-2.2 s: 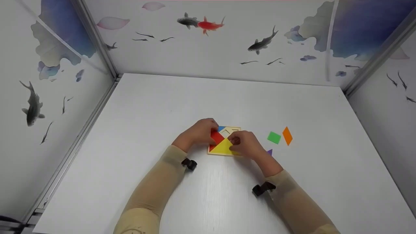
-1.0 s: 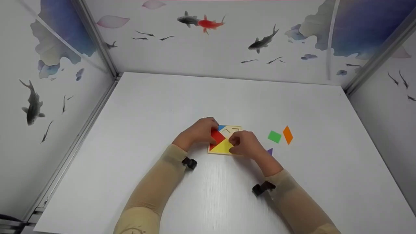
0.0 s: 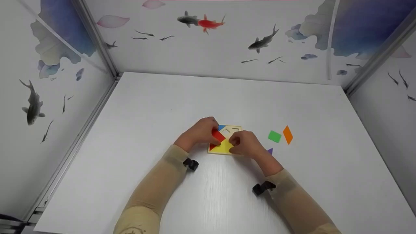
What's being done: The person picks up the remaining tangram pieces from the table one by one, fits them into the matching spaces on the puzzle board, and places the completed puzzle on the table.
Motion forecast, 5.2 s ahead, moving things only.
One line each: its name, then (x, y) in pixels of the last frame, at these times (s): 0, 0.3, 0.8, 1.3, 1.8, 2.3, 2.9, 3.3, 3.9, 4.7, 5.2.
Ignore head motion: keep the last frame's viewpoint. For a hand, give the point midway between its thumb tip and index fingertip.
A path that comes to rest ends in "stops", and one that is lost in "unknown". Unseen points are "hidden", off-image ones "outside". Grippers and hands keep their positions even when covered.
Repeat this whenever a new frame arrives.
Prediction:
right hand: (233, 147) (232, 147) (232, 147) (232, 145) (234, 142) (238, 139) (246, 135) (250, 133) (256, 131) (262, 130) (264, 129)

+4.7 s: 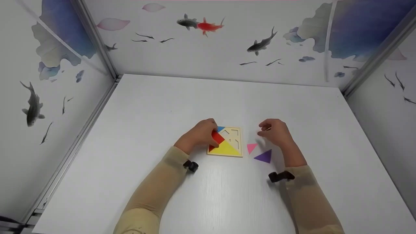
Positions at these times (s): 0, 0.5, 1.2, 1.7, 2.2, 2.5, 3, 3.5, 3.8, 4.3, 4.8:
right hand: (261, 131) (263, 130) (265, 132) (268, 133) (270, 135) (270, 135) stops

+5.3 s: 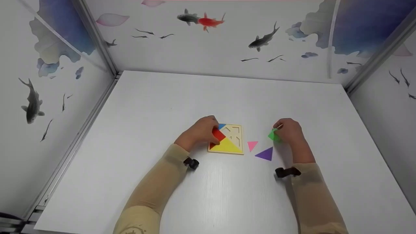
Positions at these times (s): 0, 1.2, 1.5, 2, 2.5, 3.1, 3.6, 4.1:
right hand: (277, 131) (277, 130) (276, 130) (286, 128) (294, 129) (291, 131) stops

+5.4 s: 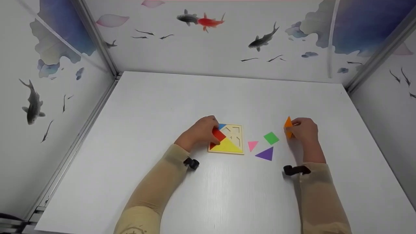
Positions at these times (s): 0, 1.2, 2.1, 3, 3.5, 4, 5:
orange parallelogram tangram piece: (289, 128) (280, 127) (276, 124) (269, 123) (265, 124) (262, 126) (259, 127)
right hand: (290, 127) (281, 126) (277, 123) (270, 123) (267, 123) (264, 125) (260, 128)

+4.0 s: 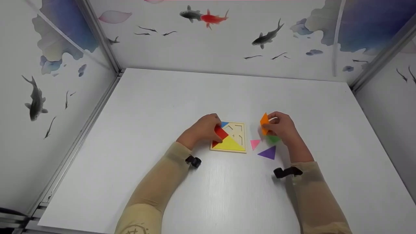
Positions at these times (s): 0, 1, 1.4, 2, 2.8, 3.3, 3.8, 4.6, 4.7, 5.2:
orange parallelogram tangram piece: (265, 124) (262, 125) (261, 126) (261, 127) (254, 126) (250, 131) (248, 132) (245, 133) (244, 134) (242, 135)
right hand: (267, 123) (262, 126) (262, 127) (261, 130) (255, 131) (253, 130) (252, 130) (249, 132) (249, 133) (247, 135)

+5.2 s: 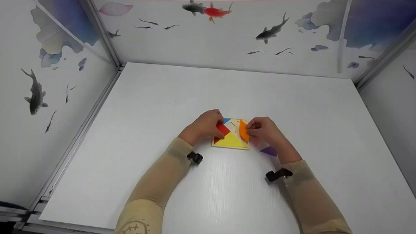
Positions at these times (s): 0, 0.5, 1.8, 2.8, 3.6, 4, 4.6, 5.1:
right hand: (249, 131) (248, 132) (247, 135) (245, 138) (246, 136) (247, 137) (254, 130) (261, 126)

